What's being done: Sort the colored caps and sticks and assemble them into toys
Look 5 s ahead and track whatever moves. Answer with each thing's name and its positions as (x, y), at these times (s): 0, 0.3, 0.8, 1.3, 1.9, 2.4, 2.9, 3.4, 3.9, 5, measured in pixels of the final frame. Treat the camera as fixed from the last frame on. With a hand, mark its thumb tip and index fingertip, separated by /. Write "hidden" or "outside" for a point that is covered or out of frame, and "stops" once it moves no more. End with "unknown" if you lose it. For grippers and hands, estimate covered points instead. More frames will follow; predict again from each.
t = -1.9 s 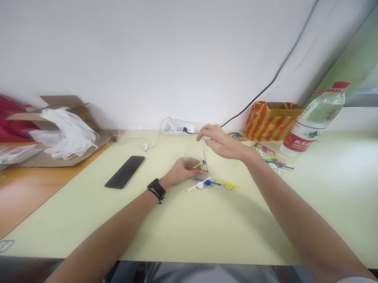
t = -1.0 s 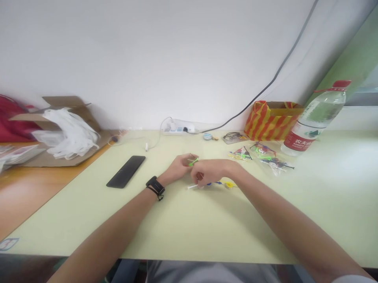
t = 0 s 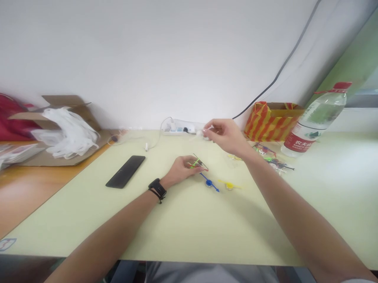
blue cap-and-stick toy: (209, 182) (209, 182) (209, 182) (209, 182) (210, 186) (209, 126) (195, 155) (196, 161) hidden (194, 163)
yellow cap-and-stick toy: (229, 186) (229, 186) (229, 186) (229, 186) (229, 186) (229, 186) (229, 186) (229, 186) (229, 186) (203, 131)
left hand: (204, 170)/(202, 166) (205, 168)/(202, 163) (203, 163)/(200, 159) (204, 166)/(205, 164) (198, 165)/(199, 159) (202, 167)/(199, 159) (204, 166)/(201, 164) (204, 166)/(202, 165) (198, 156)/(199, 157) (205, 170)/(201, 154)
right hand: (203, 131)/(205, 134) (202, 137)/(201, 142) (204, 135)/(203, 139) (206, 145)/(210, 149) (204, 185)/(198, 185) (214, 116)/(220, 118) (198, 147)/(198, 147) (195, 148)/(200, 159) (202, 141)/(202, 142) (205, 135)/(202, 137)

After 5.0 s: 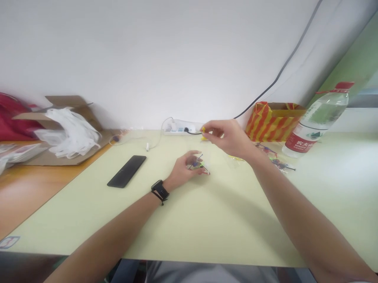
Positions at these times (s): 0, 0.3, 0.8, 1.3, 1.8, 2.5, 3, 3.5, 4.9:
yellow cap-and-stick toy: (204, 131) (198, 147) (196, 159) (192, 155) (199, 140) (190, 156) (190, 158) hidden (201, 166)
left hand: (206, 171)/(202, 154) (208, 171)/(202, 155) (205, 165)/(202, 167) (204, 167)/(200, 166) (204, 165)/(202, 160) (206, 166)/(202, 164) (206, 168)/(203, 163) (204, 161)/(204, 159) (194, 152)/(194, 150)
right hand: (207, 135)/(203, 137) (204, 149)/(202, 155) (201, 152)/(202, 156) (196, 173)/(199, 174) (197, 163)/(207, 156) (194, 177)/(206, 169) (195, 176)/(202, 168) (207, 163)/(201, 167) (203, 159)/(202, 154)

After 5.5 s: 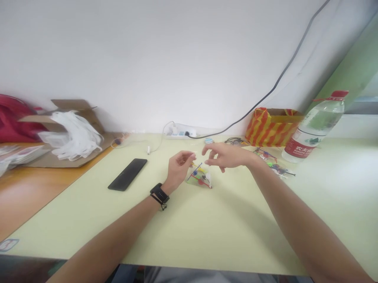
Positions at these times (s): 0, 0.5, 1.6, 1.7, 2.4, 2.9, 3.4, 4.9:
clear plastic bag: (199, 174) (199, 171) (217, 197) (214, 191) (213, 191) (214, 189) (214, 189) (215, 195)
white cap-and-stick toy: (209, 178) (208, 173) (228, 200) (224, 194) (223, 195) (223, 192) (224, 192) (224, 198)
blue cap-and-stick toy: (195, 173) (195, 170) (210, 199) (207, 192) (206, 192) (207, 189) (206, 190) (207, 196)
yellow cap-and-stick toy: (200, 171) (200, 169) (216, 193) (214, 188) (213, 188) (213, 185) (213, 187) (214, 192)
green cap-and-stick toy: (195, 179) (195, 177) (213, 209) (210, 202) (208, 201) (208, 197) (208, 200) (209, 206)
black cap-and-stick toy: hidden hidden (221, 205) (218, 197) (217, 199) (217, 195) (217, 196) (218, 202)
red cap-and-stick toy: (201, 182) (201, 179) (220, 212) (217, 204) (215, 205) (215, 200) (215, 202) (217, 209)
left hand: (195, 156)/(194, 155) (195, 154)/(193, 154) (212, 175)/(212, 173) (209, 170)/(209, 168) (208, 170)/(206, 172) (202, 166)/(206, 167) (207, 167)/(207, 165) (211, 176)/(211, 175)
right hand: (207, 163)/(204, 159) (205, 148)/(208, 135) (224, 173)/(220, 165) (223, 175)/(222, 173) (226, 173)/(223, 172) (229, 171)/(225, 171) (226, 171)/(224, 168) (223, 173)/(224, 177)

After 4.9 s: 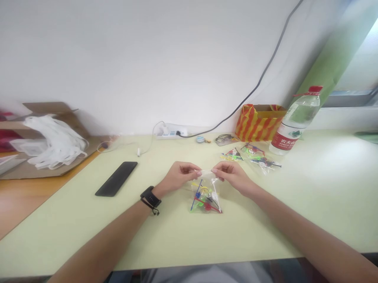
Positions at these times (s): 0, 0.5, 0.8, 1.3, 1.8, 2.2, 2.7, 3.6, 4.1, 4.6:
clear plastic bag: (206, 193) (205, 189) (203, 186) (204, 184) (204, 182) (204, 180) (203, 183) (205, 194) (207, 192) (217, 173)
white cap-and-stick toy: (215, 195) (213, 192) (212, 187) (212, 185) (212, 183) (211, 179) (212, 182) (215, 195) (217, 193) hidden
blue cap-and-stick toy: (198, 195) (196, 190) (196, 186) (197, 184) (197, 182) (197, 179) (197, 181) (198, 191) (199, 189) hidden
yellow cap-and-stick toy: (204, 190) (203, 186) (202, 183) (203, 180) (203, 178) (203, 175) (203, 178) (205, 187) (206, 185) hidden
green cap-and-stick toy: (200, 204) (198, 200) (198, 194) (199, 192) (199, 190) (199, 186) (198, 189) (199, 199) (201, 196) hidden
black cap-and-stick toy: (209, 200) (208, 196) (207, 191) (207, 188) (207, 186) (207, 183) (207, 186) hidden hidden hidden
red cap-and-stick toy: (208, 207) (205, 202) (205, 197) (206, 194) (206, 192) (206, 188) (205, 190) (207, 202) (208, 199) hidden
left hand: (202, 175)/(202, 173) (199, 172)/(199, 170) (196, 170)/(198, 169) (197, 169)/(196, 167) (197, 169)/(197, 167) (195, 169)/(196, 170) (196, 171)/(195, 170) (205, 178)/(204, 181) (202, 176)/(198, 179) (197, 177)/(194, 179)
right hand: (213, 171)/(214, 175) (215, 173)/(213, 171) (216, 169)/(213, 170) (217, 168)/(214, 167) (214, 168)/(214, 168) (217, 168)/(215, 167) (217, 169)/(215, 171) (209, 178)/(207, 183) (213, 178)/(218, 186) (220, 177)/(222, 185)

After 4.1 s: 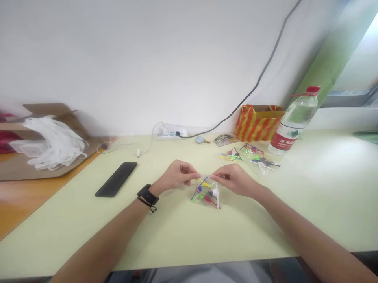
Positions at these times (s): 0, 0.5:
clear plastic bag: (206, 192) (217, 173)

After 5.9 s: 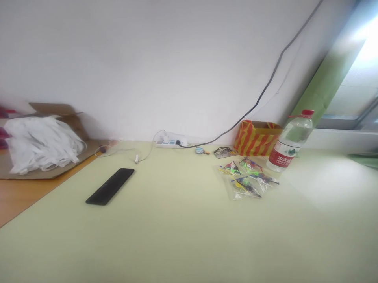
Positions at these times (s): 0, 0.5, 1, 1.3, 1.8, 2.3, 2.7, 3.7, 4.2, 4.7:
clear plastic bag: (243, 188) (243, 188) (235, 188) (235, 189) (202, 189) (193, 156) (195, 153) hidden hidden hidden
blue cap-and-stick toy: hidden hidden hidden hidden (202, 179) (188, 150) (178, 186) (171, 168) (174, 160) (176, 162)
yellow cap-and-stick toy: (237, 196) (237, 196) (234, 187) (233, 188) (201, 189) (193, 168) (191, 170) stops
green cap-and-stick toy: hidden hidden hidden hidden hidden (192, 146) (192, 178) stops
black cap-and-stick toy: hidden hidden hidden hidden hidden (198, 154) (190, 187) stops

